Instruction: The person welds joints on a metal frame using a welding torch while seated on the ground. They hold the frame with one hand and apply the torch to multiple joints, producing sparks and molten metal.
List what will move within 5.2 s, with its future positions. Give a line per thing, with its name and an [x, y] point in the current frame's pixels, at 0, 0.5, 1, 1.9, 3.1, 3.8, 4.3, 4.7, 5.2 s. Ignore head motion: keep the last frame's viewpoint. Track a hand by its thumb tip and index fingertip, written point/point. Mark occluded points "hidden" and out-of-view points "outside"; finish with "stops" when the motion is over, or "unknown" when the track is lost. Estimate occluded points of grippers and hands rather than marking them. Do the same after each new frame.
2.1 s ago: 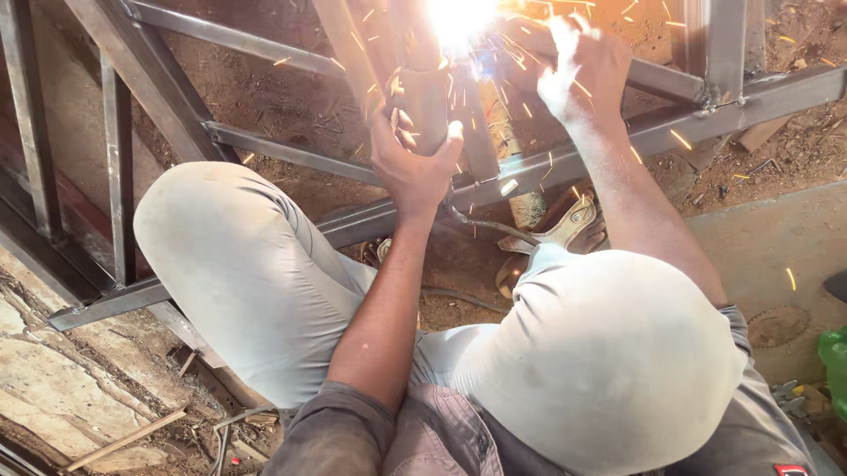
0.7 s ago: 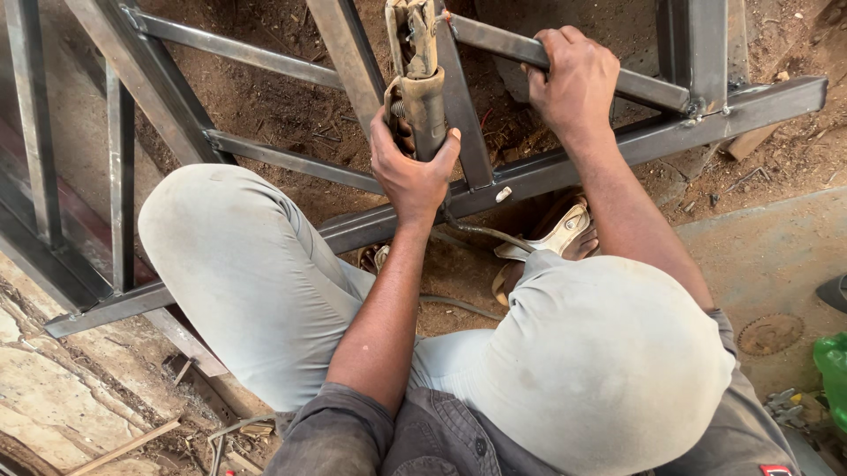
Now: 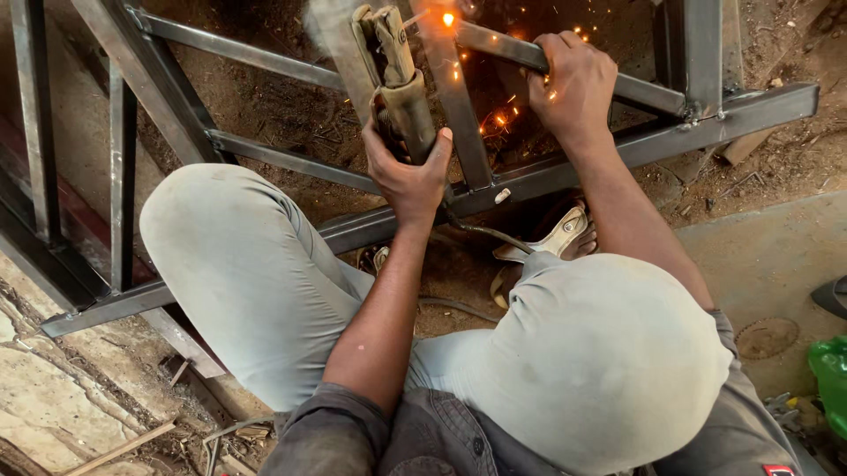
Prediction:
welding electrode holder: [401, 90] [410, 91] [413, 39] outside [611, 202] [483, 59] [595, 111] [809, 294] [783, 228]
short welding rod stub: [417, 17] [426, 25] hidden hidden hidden outside [575, 16] outside hidden
left hand: [446, 133]/[386, 111] [450, 138]/[385, 116] [470, 85]/[397, 62] outside [507, 338]/[504, 280] [465, 250]/[389, 182] [470, 208]/[411, 154] [546, 249]/[518, 195] [587, 269]/[561, 213]
right hand: [531, 69]/[541, 52] [529, 62]/[543, 47] [537, 54]/[539, 43] outside [517, 264]/[585, 216] [409, 94]/[487, 74] [516, 150]/[602, 133] [843, 274]/[788, 276] [744, 230]/[833, 238]

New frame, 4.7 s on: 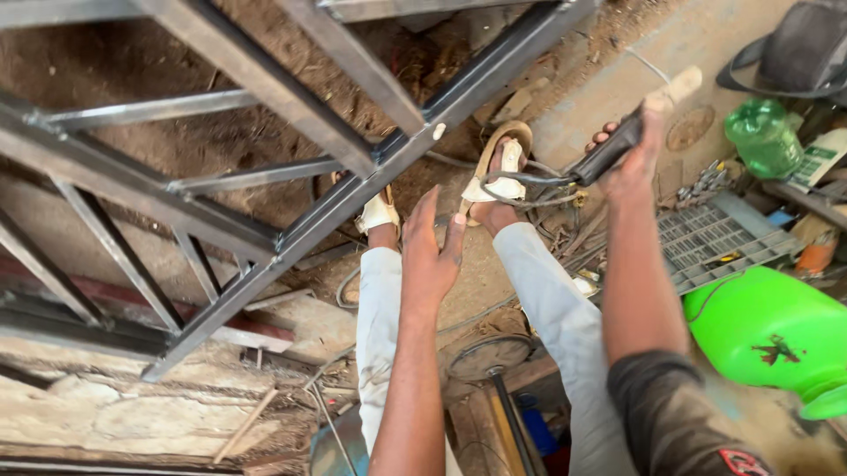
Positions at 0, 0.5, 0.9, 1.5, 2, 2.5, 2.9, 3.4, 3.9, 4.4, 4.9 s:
welding electrode holder: [635, 128] [632, 59] [623, 76] [614, 91] [599, 98] [595, 90] [601, 80] [604, 85] [601, 86] [638, 152] [666, 192]
left hand: [460, 218]/[434, 188] [488, 209]/[463, 178] [490, 204]/[466, 172] [489, 203]/[466, 174] [490, 204]/[467, 176] [492, 202]/[469, 174] [493, 201]/[471, 172] [494, 202]/[470, 172] [495, 200]/[471, 172] [481, 200]/[458, 174] [524, 167]/[510, 141]
right hand: [647, 111]/[624, 118] [606, 74]/[666, 51] [595, 104]/[651, 72] [588, 122]/[629, 101] [578, 130]/[617, 110] [593, 79]/[606, 78] [596, 73]/[605, 82] [595, 93]/[621, 89] [592, 92]/[610, 94] [628, 195]/[641, 171] [631, 219]/[678, 202]

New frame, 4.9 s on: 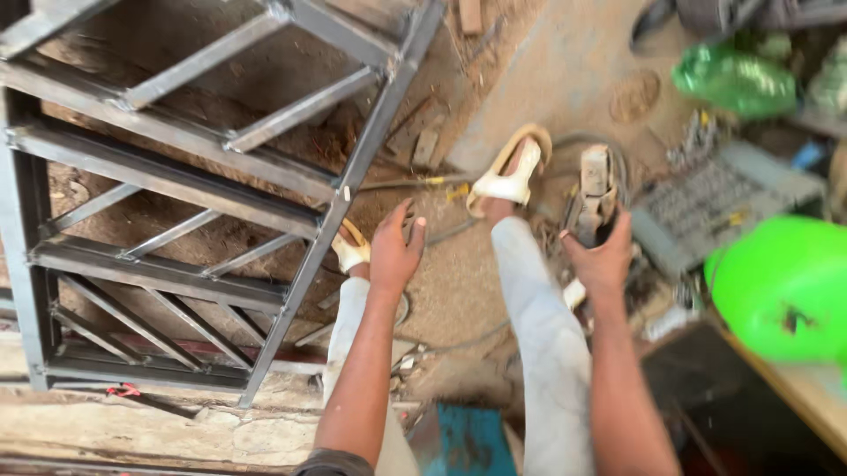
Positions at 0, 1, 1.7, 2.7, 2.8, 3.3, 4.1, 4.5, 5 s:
welding electrode holder: [596, 198] [644, 131] [599, 136] [440, 242] [433, 246] [398, 266] [431, 266] [391, 298] [400, 295]
long welding rod: hidden hidden outside [322, 229] [307, 241] [268, 292] [382, 190] [344, 208] [345, 204]
left hand: [422, 219]/[409, 197] outside [520, 29]/outside [300, 234]/[289, 232] [287, 248]/[275, 247] [253, 299]/[240, 305] [362, 336]/[341, 302] [384, 326]/[377, 299] [389, 331]/[386, 312]
right hand: [562, 233]/[613, 205] [613, 121]/[632, 141] [590, 173]/[579, 144] [439, 285]/[420, 245] [424, 289]/[415, 253] [395, 294]/[394, 273] [395, 293]/[415, 263] [362, 316]/[390, 277] [368, 317]/[398, 274]

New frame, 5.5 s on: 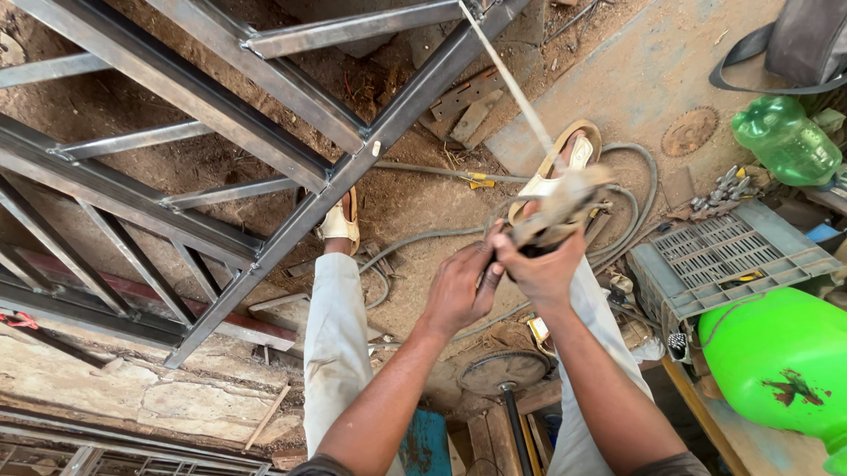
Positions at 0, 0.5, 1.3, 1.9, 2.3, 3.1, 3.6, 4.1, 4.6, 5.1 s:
welding electrode holder: [549, 218] [522, 219] [541, 214] [544, 214] [542, 212] [543, 211] [548, 214] [548, 209] [549, 208] [531, 218]
long welding rod: [507, 79] [486, 88] [511, 101] [511, 79] [502, 82] [505, 84] [511, 84] [510, 89] [505, 80] [486, 86]
right hand: [502, 234]/[540, 205] [488, 242]/[531, 207] [496, 234]/[540, 198] [497, 234]/[541, 201] [496, 233]/[542, 192] [497, 232]/[543, 191] [498, 231]/[539, 201] [500, 231]/[540, 197] [500, 231]/[539, 197] [480, 240]/[519, 204]

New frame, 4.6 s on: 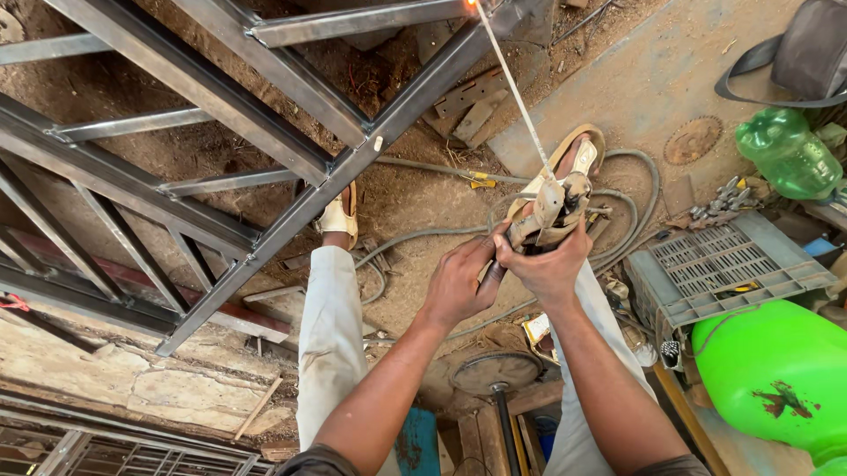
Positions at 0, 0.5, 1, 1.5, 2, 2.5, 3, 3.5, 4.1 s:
welding electrode holder: [547, 216] [529, 225] [436, 207] [420, 211] stops
long welding rod: [512, 87] [494, 92] [351, 112] [339, 123] [337, 122] stops
left hand: [505, 262]/[505, 223] [487, 263]/[488, 222] [424, 265]/[412, 235] [417, 262]/[398, 233] [418, 259]/[400, 230] [417, 260]/[403, 231] [415, 259]/[395, 228] [419, 254]/[405, 226] [412, 256]/[399, 228]
right hand: [497, 235]/[538, 204] [478, 243]/[518, 210] [404, 251]/[435, 200] [397, 247]/[422, 206] [398, 245]/[420, 198] stops

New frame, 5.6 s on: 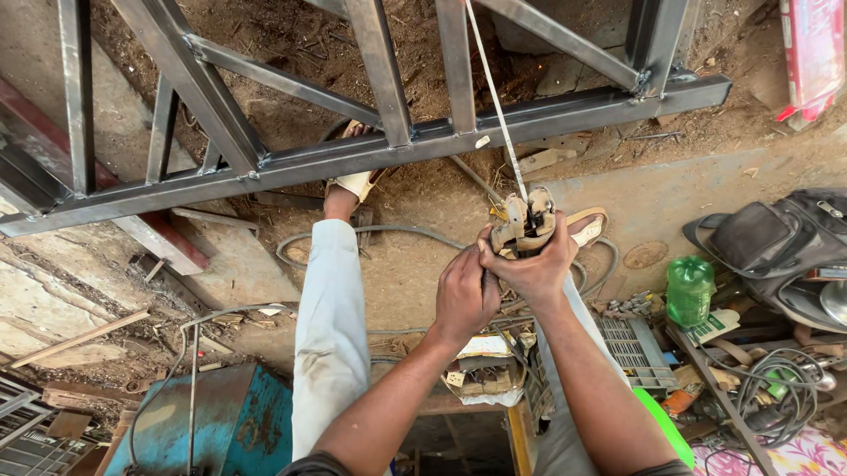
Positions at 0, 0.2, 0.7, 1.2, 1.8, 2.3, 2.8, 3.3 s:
welding electrode holder: [523, 225] [523, 223] [518, 222] [516, 222] [525, 239] [710, 237] [692, 211] [671, 205]
long welding rod: [496, 97] [500, 112] [494, 100] [490, 99] [522, 94] [822, 189] [755, 189] [753, 193]
left hand: [488, 262]/[486, 227] [489, 262]/[488, 228] [482, 259]/[483, 229] [480, 262]/[482, 230] [490, 261]/[497, 224] [513, 277]/[502, 260] [534, 261]/[519, 231] [551, 256]/[542, 229]
right hand: [479, 242]/[529, 220] [481, 242]/[529, 213] [474, 241]/[523, 218] [472, 239]/[522, 217] [484, 244]/[536, 216] [664, 242]/[721, 249] [670, 235]/[709, 224] [642, 227]/[678, 214]

